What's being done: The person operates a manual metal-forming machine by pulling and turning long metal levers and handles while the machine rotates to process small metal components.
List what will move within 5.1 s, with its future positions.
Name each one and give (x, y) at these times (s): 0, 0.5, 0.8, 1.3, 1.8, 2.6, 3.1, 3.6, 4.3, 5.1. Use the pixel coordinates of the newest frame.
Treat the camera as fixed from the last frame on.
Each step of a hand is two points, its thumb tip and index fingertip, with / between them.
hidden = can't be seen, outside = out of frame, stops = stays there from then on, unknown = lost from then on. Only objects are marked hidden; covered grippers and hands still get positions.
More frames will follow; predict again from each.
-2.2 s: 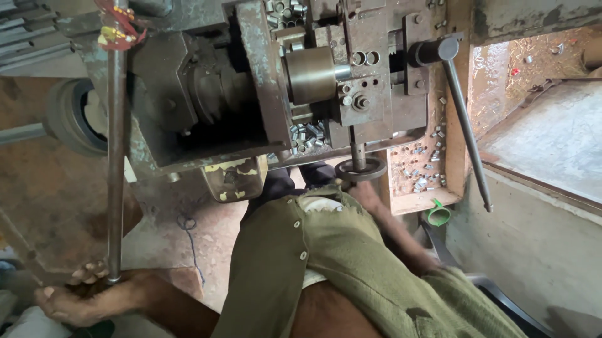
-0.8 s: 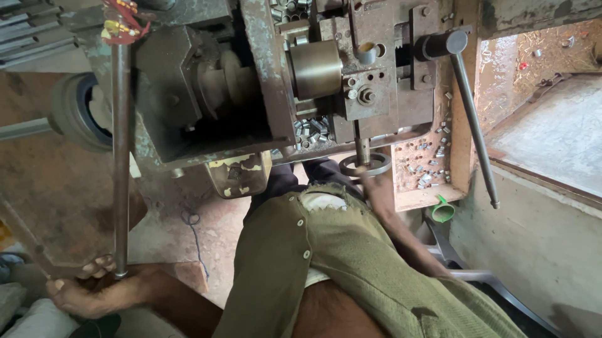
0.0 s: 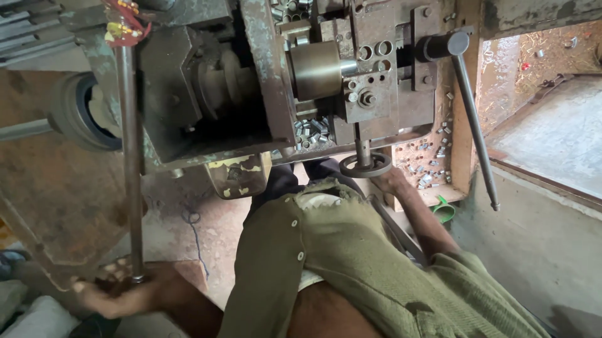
long steel lever with red cloth tied on: (132, 148) (117, 147) (117, 149) (116, 149) (119, 149) (135, 148) (119, 148) (123, 148) stops
left hand: (88, 286)/(46, 297) (73, 272)/(40, 279) (72, 286)/(48, 280) (54, 295)/(47, 274) (52, 300)/(53, 274) (102, 272)/(71, 288) (85, 265)/(47, 280) (76, 278)/(43, 274) (82, 276)/(49, 275) (101, 263)/(64, 284)
right hand: (355, 169)/(352, 168) (354, 167)/(348, 160) (382, 161)/(364, 172) (404, 155)/(386, 180) (369, 166)/(362, 179) (359, 169)/(350, 162) (364, 168)/(361, 167) (398, 160)/(374, 171) (404, 152)/(384, 177) (348, 178)/(348, 180)

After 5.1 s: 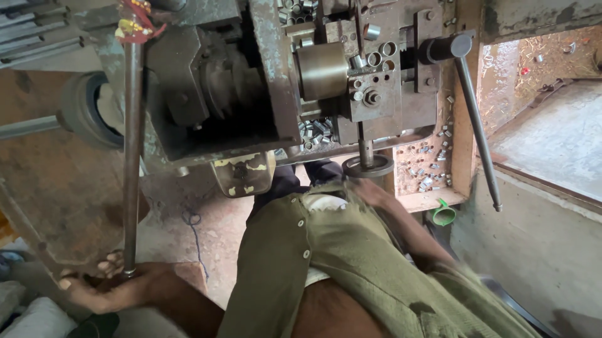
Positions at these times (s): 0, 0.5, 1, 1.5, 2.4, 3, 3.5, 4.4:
left hand: (107, 263)/(70, 284) (101, 258)/(59, 281) (91, 260)/(56, 275) (95, 263)/(61, 278) (94, 262)/(59, 279) (122, 260)/(84, 287) (92, 264)/(54, 277) (85, 262)/(49, 275)
right hand: (352, 180)/(351, 182) (358, 185)/(354, 179) (377, 173)/(365, 182) (408, 163)/(391, 187) (349, 171)/(351, 170) (358, 171)/(353, 166) (369, 176)/(364, 166) (417, 161)/(392, 184)

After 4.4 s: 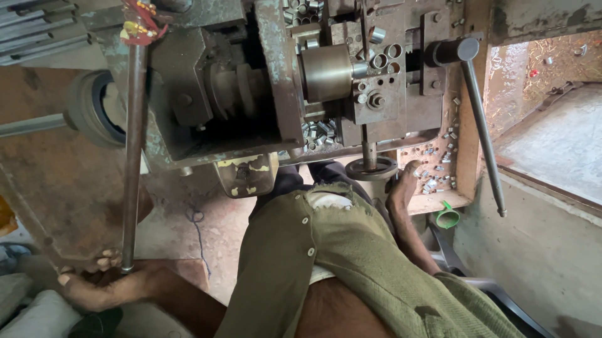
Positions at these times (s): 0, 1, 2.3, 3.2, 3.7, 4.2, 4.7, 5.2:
left hand: (89, 258)/(53, 271) (120, 261)/(82, 287) (63, 290)/(79, 267) (73, 280)/(53, 273) (111, 263)/(72, 287) (108, 256)/(66, 278) (100, 260)/(64, 270) (98, 262)/(61, 273)
right hand: (421, 161)/(395, 183) (353, 176)/(351, 174) (416, 160)/(391, 181) (347, 168)/(348, 168) (356, 175)/(354, 171) (383, 178)/(379, 174) (405, 165)/(382, 174) (419, 157)/(394, 181)

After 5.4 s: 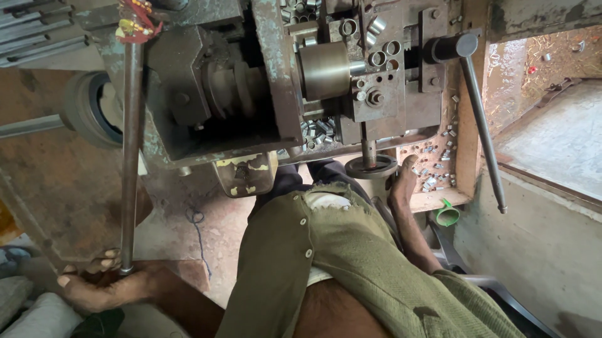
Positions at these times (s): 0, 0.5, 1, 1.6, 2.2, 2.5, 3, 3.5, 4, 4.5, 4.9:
left hand: (103, 256)/(65, 277) (96, 264)/(60, 279) (112, 262)/(77, 283) (91, 255)/(50, 277) (98, 260)/(62, 277) (103, 258)/(65, 277) (109, 260)/(72, 279) (112, 258)/(72, 280) (109, 255)/(67, 281) (101, 258)/(59, 282) (101, 259)/(59, 281)
right hand: (417, 154)/(393, 178) (348, 170)/(346, 173) (355, 171)/(354, 170) (358, 172)/(359, 166) (411, 160)/(388, 183) (417, 158)/(394, 184) (405, 163)/(384, 181) (380, 183)/(374, 184) (355, 174)/(351, 162) (354, 181)/(351, 178) (409, 159)/(389, 183)

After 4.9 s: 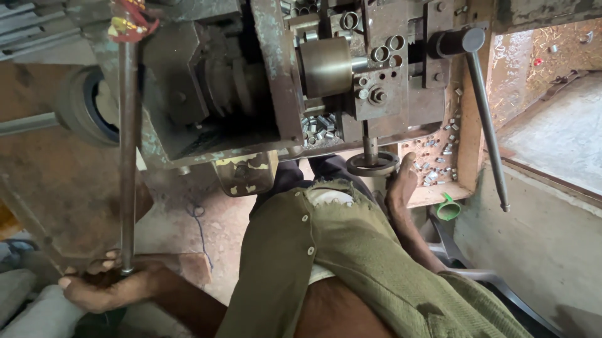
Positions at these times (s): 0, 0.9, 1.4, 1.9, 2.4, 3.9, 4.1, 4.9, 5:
long steel lever with red cloth tied on: (128, 145) (129, 145) (128, 142) (129, 144) (129, 147) (134, 143) (144, 149) (124, 140) (124, 144)
left hand: (102, 259)/(60, 281) (94, 262)/(54, 283) (110, 260)/(71, 285) (105, 255)/(66, 277) (100, 256)/(60, 277) (116, 258)/(79, 280) (119, 260)/(88, 281) (86, 266)/(50, 273) (95, 254)/(56, 275)
right hand: (413, 153)/(393, 177) (357, 168)/(352, 172) (353, 176)/(351, 174) (368, 177)/(363, 172) (394, 166)/(377, 174) (354, 177)/(352, 167) (367, 169)/(363, 166) (389, 162)/(374, 171) (403, 158)/(381, 168)

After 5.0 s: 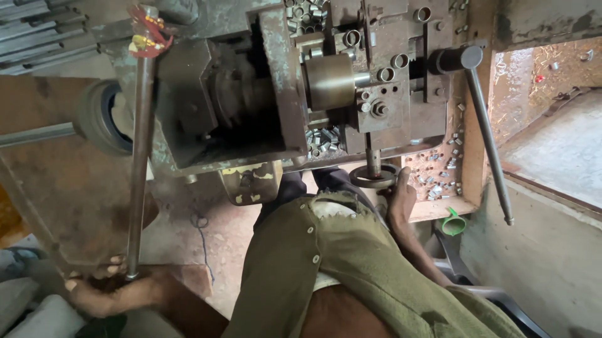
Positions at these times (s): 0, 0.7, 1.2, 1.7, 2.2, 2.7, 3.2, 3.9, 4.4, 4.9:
left hand: (107, 262)/(70, 282) (70, 288)/(85, 272) (112, 268)/(75, 285) (120, 267)/(83, 292) (113, 268)/(81, 288) (76, 301)/(72, 275) (102, 285)/(69, 285) (132, 266)/(93, 292) (120, 263)/(83, 289) (118, 266)/(79, 290)
right hand: (409, 173)/(386, 182) (409, 165)/(391, 187) (383, 183)/(378, 182) (363, 178)/(362, 177) (358, 187)/(357, 186) (419, 169)/(397, 193) (415, 170)/(394, 191) (355, 183)/(356, 190) (380, 193)/(378, 180) (406, 178)/(383, 187)

